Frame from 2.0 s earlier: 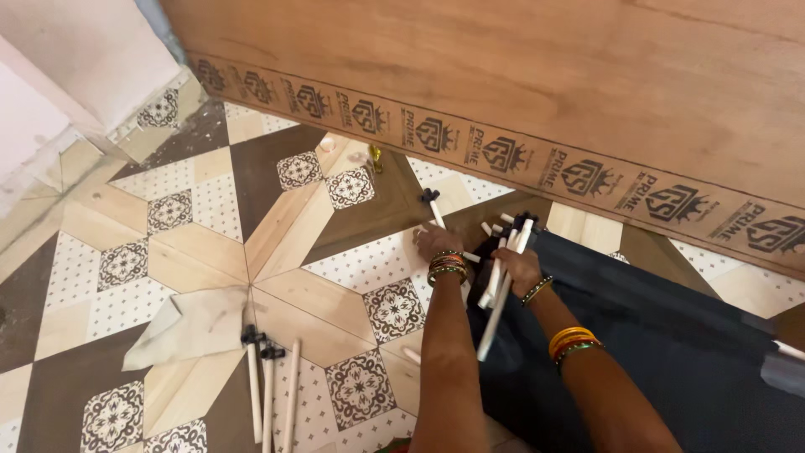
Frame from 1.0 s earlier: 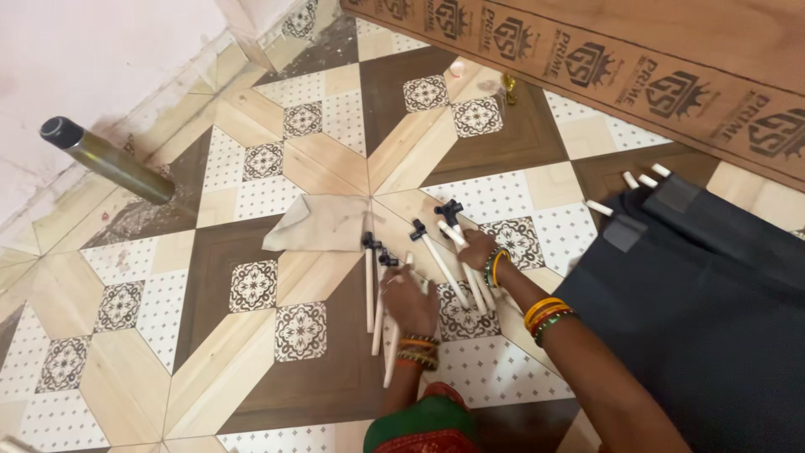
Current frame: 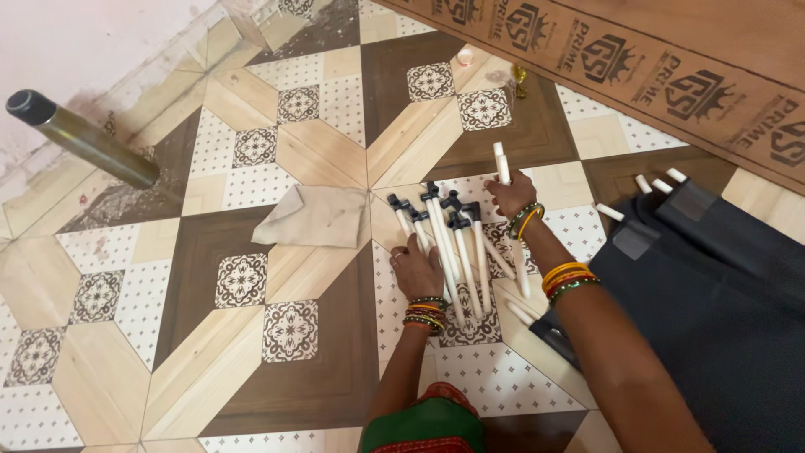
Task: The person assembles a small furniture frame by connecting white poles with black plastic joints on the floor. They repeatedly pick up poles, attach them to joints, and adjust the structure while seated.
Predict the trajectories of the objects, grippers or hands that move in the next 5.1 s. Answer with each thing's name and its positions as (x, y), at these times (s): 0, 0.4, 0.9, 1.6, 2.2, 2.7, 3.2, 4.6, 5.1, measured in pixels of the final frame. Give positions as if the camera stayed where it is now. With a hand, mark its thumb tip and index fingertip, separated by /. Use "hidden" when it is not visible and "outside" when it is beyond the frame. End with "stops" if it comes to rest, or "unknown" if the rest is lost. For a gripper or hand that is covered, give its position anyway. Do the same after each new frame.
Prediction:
bunch of white poles with black joints: (468, 255) (468, 255) (466, 250) (500, 270) stops
three white poles, two with black joints: (416, 239) (420, 246) (431, 248) (455, 262) stops
black fabric shelf: (711, 333) (711, 333) (711, 333) (711, 333) (711, 333) (754, 331) (757, 331) (760, 347) (760, 347)
left hand: (435, 249)/(411, 235) (435, 263)/(404, 249) (461, 271)/(421, 249) (613, 336)/(621, 282) outside outside outside outside outside
right hand: (489, 183)/(495, 185) (487, 223)/(500, 201) (486, 260)/(487, 231) (671, 392)/(691, 361) outside outside outside unknown

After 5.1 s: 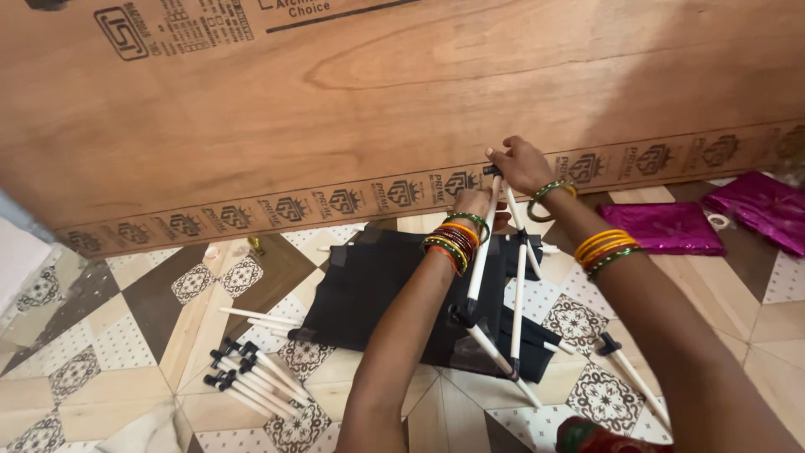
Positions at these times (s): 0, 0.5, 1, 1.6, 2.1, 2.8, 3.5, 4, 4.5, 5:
white pole frame with black joints: (518, 289) (517, 294) (513, 305) stops
plain white pole: (626, 305) (626, 305) (626, 305) (626, 305) (609, 285) (632, 299) (580, 319) (552, 268) (518, 270) (540, 268)
white pole with black joint: hidden hidden hidden (641, 300) (625, 306) (666, 320) (611, 330) (587, 276) (564, 267) (582, 271)
white pole with black joint: (634, 377) (634, 377) (634, 377) (634, 377) (634, 377) (634, 377) (590, 348) (560, 286) (535, 279) (554, 277)
long white pole: (484, 239) (484, 253) (469, 253) (473, 248) (475, 244) (479, 244) (483, 237) stops
black plastic joint: (464, 313) (464, 327) (440, 339) (447, 334) (452, 326) (453, 325) (461, 313) stops
left hand: (488, 190)/(497, 198) (498, 186)/(505, 193) (484, 196)/(489, 202) (474, 193)/(476, 203) (487, 202)/(486, 210) (490, 212)/(487, 219) (486, 224)/(483, 233) (482, 217)/(483, 224) (484, 220)/(483, 225) (470, 229)/(470, 236)
right hand: (488, 150)/(505, 145) (488, 153)/(488, 171) (582, 279)/(591, 276) (649, 329)/(656, 311) (617, 326)/(627, 326) (662, 347)/(664, 356) (591, 361)/(597, 376) (564, 310)/(565, 318) (535, 299)/(537, 308) (553, 294)/(548, 296)

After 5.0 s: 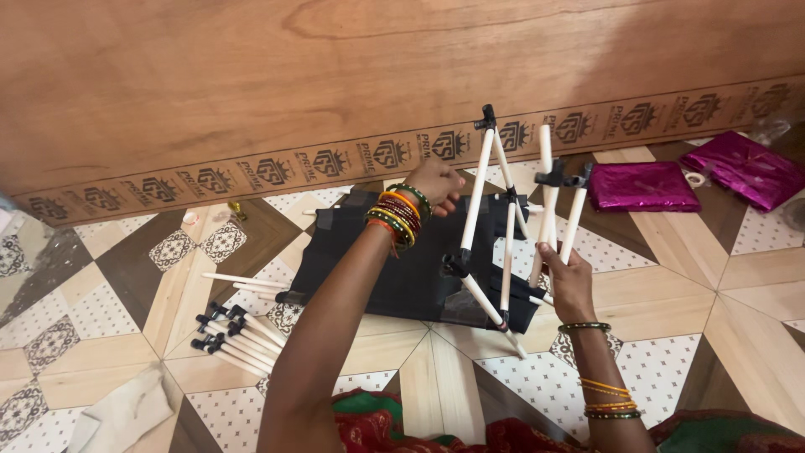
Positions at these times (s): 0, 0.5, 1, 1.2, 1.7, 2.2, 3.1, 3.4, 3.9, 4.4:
plain white pole: (548, 189) (545, 198) (527, 206) (543, 202) (495, 221) (495, 221) (590, 212) (574, 270) (558, 271) (556, 271)
white pole with black joint: (574, 218) (556, 229) (535, 228) (548, 223) (511, 245) (514, 246) (597, 238) (588, 282) (577, 281) (579, 296)
white pole with black joint: (545, 226) (539, 242) (522, 252) (524, 247) (485, 272) (487, 272) (572, 240) (569, 285) (562, 284) (561, 298)
long white pole: (478, 189) (478, 189) (479, 187) (478, 190) (474, 193) (479, 192) (469, 198) (467, 195) (465, 198) (466, 202)
black plastic joint: (457, 264) (457, 264) (458, 258) (459, 263) (454, 264) (458, 265) (439, 277) (439, 276) (438, 279) (439, 283)
left hand: (461, 180)/(460, 188) (431, 300)/(432, 277) (469, 281)/(473, 268) (464, 255)/(470, 264) (466, 263)/(451, 275) (468, 268)/(456, 280) (458, 238)/(441, 259) (474, 196)/(467, 216) (480, 198)/(475, 199) (483, 180)/(482, 189)
right hand: (543, 243)/(538, 246) (515, 270)/(520, 270) (498, 278)/(501, 278) (505, 272)/(497, 267) (476, 295)/(473, 285) (476, 298)/(473, 291) (557, 264)/(561, 266) (565, 305)/(576, 311) (571, 306)/(579, 293) (547, 201)/(558, 179)

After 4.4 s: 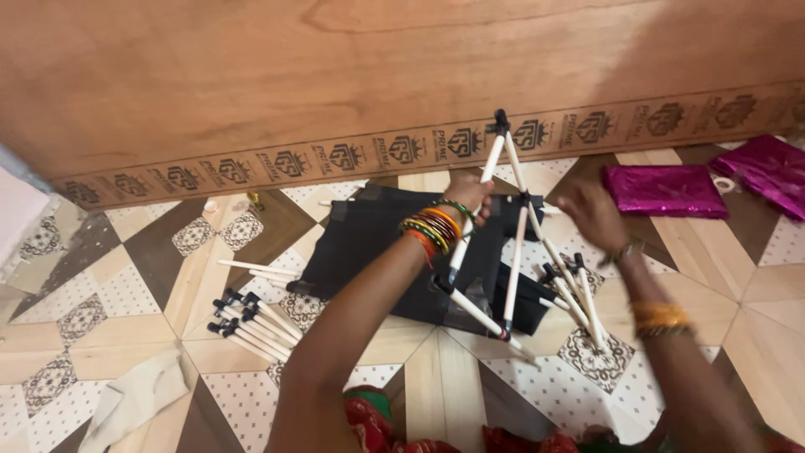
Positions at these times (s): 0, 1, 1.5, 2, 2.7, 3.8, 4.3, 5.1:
white pole frame with black joints: (516, 264) (513, 271) (511, 280) (512, 290) (503, 299) (500, 300) (500, 300) (494, 303)
black fabric shelf: (405, 262) (405, 245) (405, 250) (405, 263) (396, 266) stops
long white pole: (477, 201) (466, 222) (453, 249) (451, 255) (432, 259) (429, 263) (426, 246) (429, 233)
black plastic joint: (445, 282) (431, 308) (405, 338) (410, 349) (375, 345) (371, 345) (379, 326) (374, 312)
left hand: (492, 181)/(492, 189) (498, 150)/(500, 169) (506, 183)/(483, 195) (495, 183)/(483, 198) (472, 186)/(468, 205) (479, 184)/(471, 209) (463, 174)/(461, 196) (432, 186)/(448, 192)
right hand: (558, 203)/(570, 181) (476, 128)/(480, 134) (471, 147)/(480, 170) (455, 147)/(479, 172) (451, 165)/(461, 179) (462, 156)/(482, 179) (466, 161)/(467, 166) (422, 265)/(404, 261)

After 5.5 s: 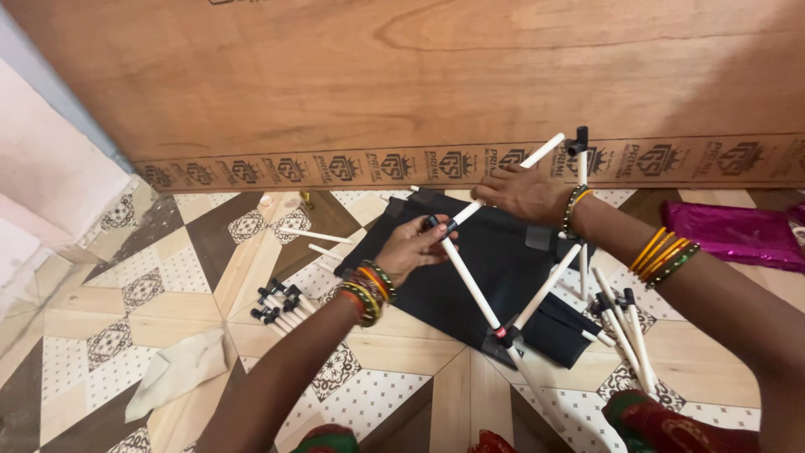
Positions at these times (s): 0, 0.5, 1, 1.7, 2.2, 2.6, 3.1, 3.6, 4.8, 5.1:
white pole frame with black joints: (546, 287) (548, 280) (552, 289) (549, 281) (548, 284) (551, 283) (548, 282) (546, 285) (561, 281) (555, 287)
black fabric shelf: (453, 267) (457, 267) (456, 279) (457, 274) (471, 263) stops
long white pole: (508, 179) (520, 172) (535, 188) (545, 194) (541, 191) (554, 199) (553, 187) (554, 194) (569, 211) (570, 203)
black plastic joint: (439, 228) (446, 227) (449, 235) (452, 232) (447, 239) (454, 236) (451, 235) (448, 235) (460, 241) (458, 241)
left hand: (439, 228)/(447, 223) (456, 225)/(460, 226) (460, 236)/(462, 231) (464, 236)/(466, 233) (460, 238)/(463, 237) (464, 239)/(467, 235) (462, 238)/(466, 235) (460, 237)/(464, 234) (470, 247)/(474, 243) (468, 245)/(472, 240)
right hand: (494, 205)/(479, 195) (497, 205)/(487, 193) (491, 224)/(505, 212) (496, 237)/(511, 221) (504, 224)/(499, 215) (508, 230)/(502, 220) (514, 222)/(496, 208) (507, 225)/(491, 212) (505, 235)/(504, 234) (520, 230)/(502, 214)

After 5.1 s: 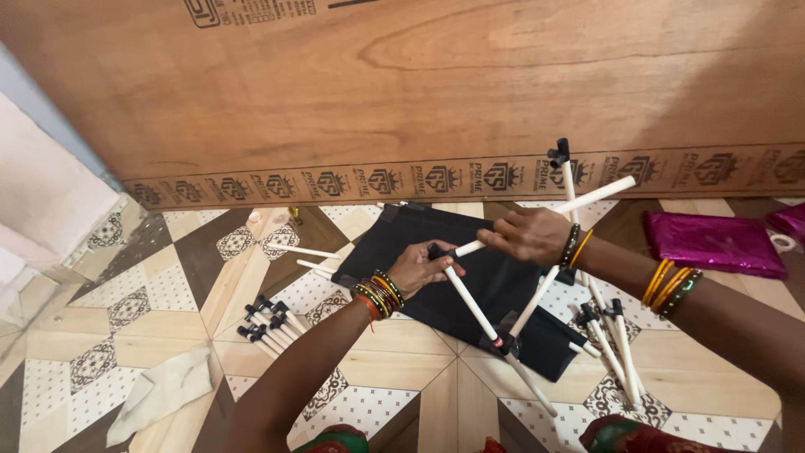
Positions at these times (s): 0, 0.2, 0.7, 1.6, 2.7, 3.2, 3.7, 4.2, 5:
white pole frame with black joints: (536, 298) (537, 298) (537, 300) (544, 302) (553, 293) (552, 289) (560, 284) (558, 288) (564, 277)
long white pole: (545, 216) (541, 217) (544, 218) (553, 240) (537, 297) (521, 352) (520, 331) (515, 333) (526, 321)
black plastic joint: (440, 255) (441, 257) (441, 256) (451, 264) (435, 267) (440, 291) (437, 282) (435, 279) (434, 264)
left hand: (450, 259)/(454, 254) (451, 260)/(455, 255) (449, 261)/(456, 256) (457, 264)/(464, 262) (445, 266)/(451, 269) (447, 285)/(454, 296) (434, 271)/(448, 285) (431, 264)/(448, 285) (446, 263)/(449, 275)
right hand: (499, 243)/(480, 228) (500, 247)/(484, 233) (496, 247)/(487, 229) (500, 262)/(504, 259) (492, 301)/(516, 305) (477, 338)/(472, 334) (476, 313)/(475, 326) (474, 310)/(469, 322) (475, 297)/(475, 312)

